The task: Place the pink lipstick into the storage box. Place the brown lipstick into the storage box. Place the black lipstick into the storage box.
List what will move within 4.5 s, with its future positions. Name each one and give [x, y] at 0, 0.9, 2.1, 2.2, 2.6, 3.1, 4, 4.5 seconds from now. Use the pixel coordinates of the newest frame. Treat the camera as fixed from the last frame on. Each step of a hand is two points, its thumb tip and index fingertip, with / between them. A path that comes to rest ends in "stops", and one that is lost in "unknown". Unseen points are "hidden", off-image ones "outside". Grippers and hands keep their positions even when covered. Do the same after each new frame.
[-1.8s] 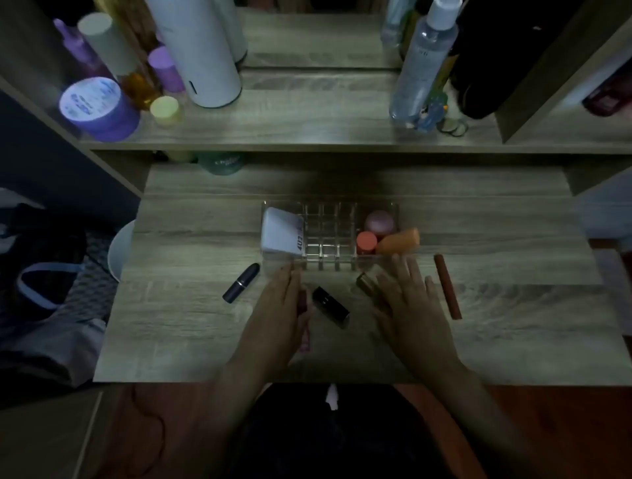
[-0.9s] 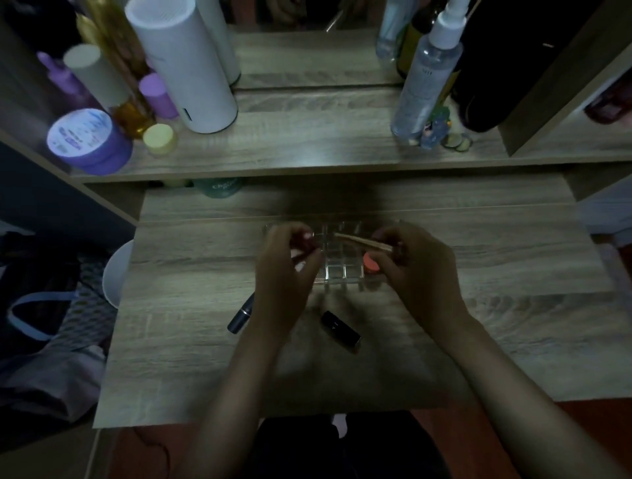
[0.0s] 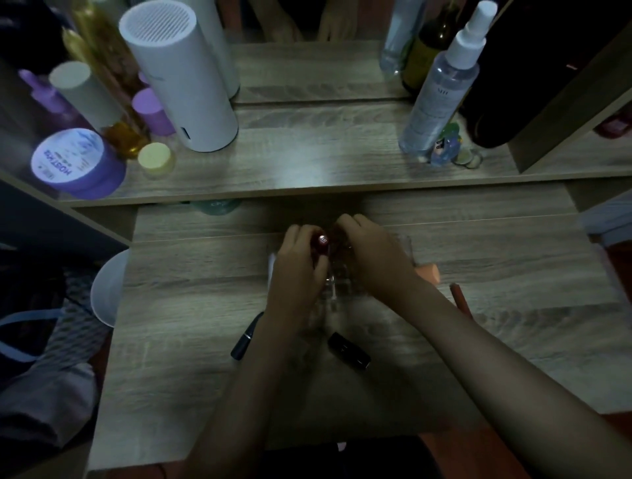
slim brown lipstick: [461, 301] [458, 299] hidden hidden [377, 245] [372, 252] hidden hidden
black bullet-shaped lipstick: [248, 337] [248, 337] [265, 330] [272, 326] [303, 285] [313, 266] [318, 265] hidden
black square lipstick: [350, 351] [350, 351] [350, 351] [350, 351] [350, 351] [348, 352] [343, 267] hidden
left hand: [325, 253]/[324, 233] [353, 250]/[354, 227] [270, 336]/[266, 318] [279, 332]/[276, 315] [304, 292]/[303, 270] [319, 276]/[319, 260] [323, 269]/[328, 253] [340, 242]/[346, 216]
right hand: [339, 246]/[335, 228] [458, 318]/[456, 279] [367, 242]/[356, 231] [366, 246]/[356, 234] [377, 267]/[373, 224] [351, 359]/[355, 328] [363, 274]/[347, 263] [347, 275]/[335, 259]

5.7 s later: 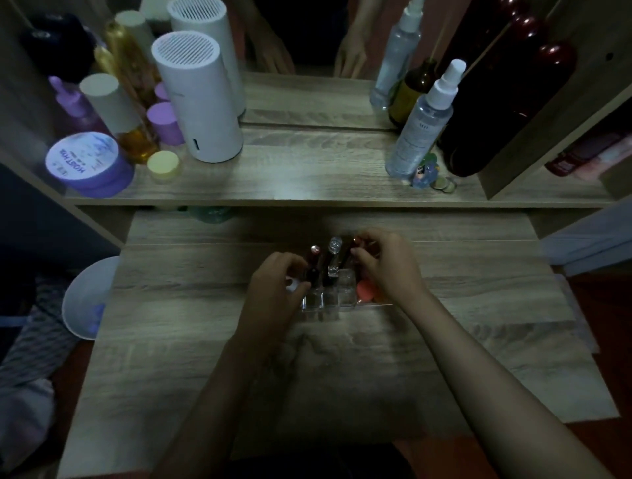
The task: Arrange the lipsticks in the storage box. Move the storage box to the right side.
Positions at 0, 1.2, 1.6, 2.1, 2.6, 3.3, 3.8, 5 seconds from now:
left hand: [307, 282]/[306, 268] [318, 279]/[316, 266] [319, 272]/[316, 255] [339, 247]/[343, 230] [340, 248]/[341, 228] [315, 255]/[316, 242] [317, 256]/[315, 240] [223, 281]/[263, 289]
right hand: [353, 249]/[352, 237] [335, 280]/[329, 272] [336, 274]/[329, 264] [352, 251]/[348, 239] [351, 249]/[350, 232] [336, 284]/[335, 261] [339, 279]/[338, 264] [452, 270]/[397, 286]

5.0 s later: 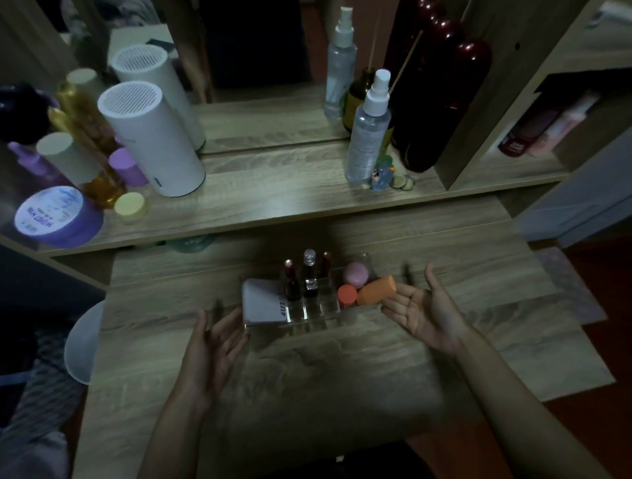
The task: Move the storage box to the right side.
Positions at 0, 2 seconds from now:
pink lipstick: [289, 271] [459, 234]
gold lipstick with silver cap: [309, 264] [476, 231]
slim brown lipstick: [326, 265] [486, 232]
black bullet-shaped lipstick: [292, 289] [454, 254]
black square lipstick: [310, 287] [477, 254]
clear storage box with cosmetics: [310, 294] [476, 261]
left hand: [206, 307]/[247, 308] [315, 269]/[316, 258]
right hand: [427, 262]/[380, 285] [598, 236]/[534, 250]

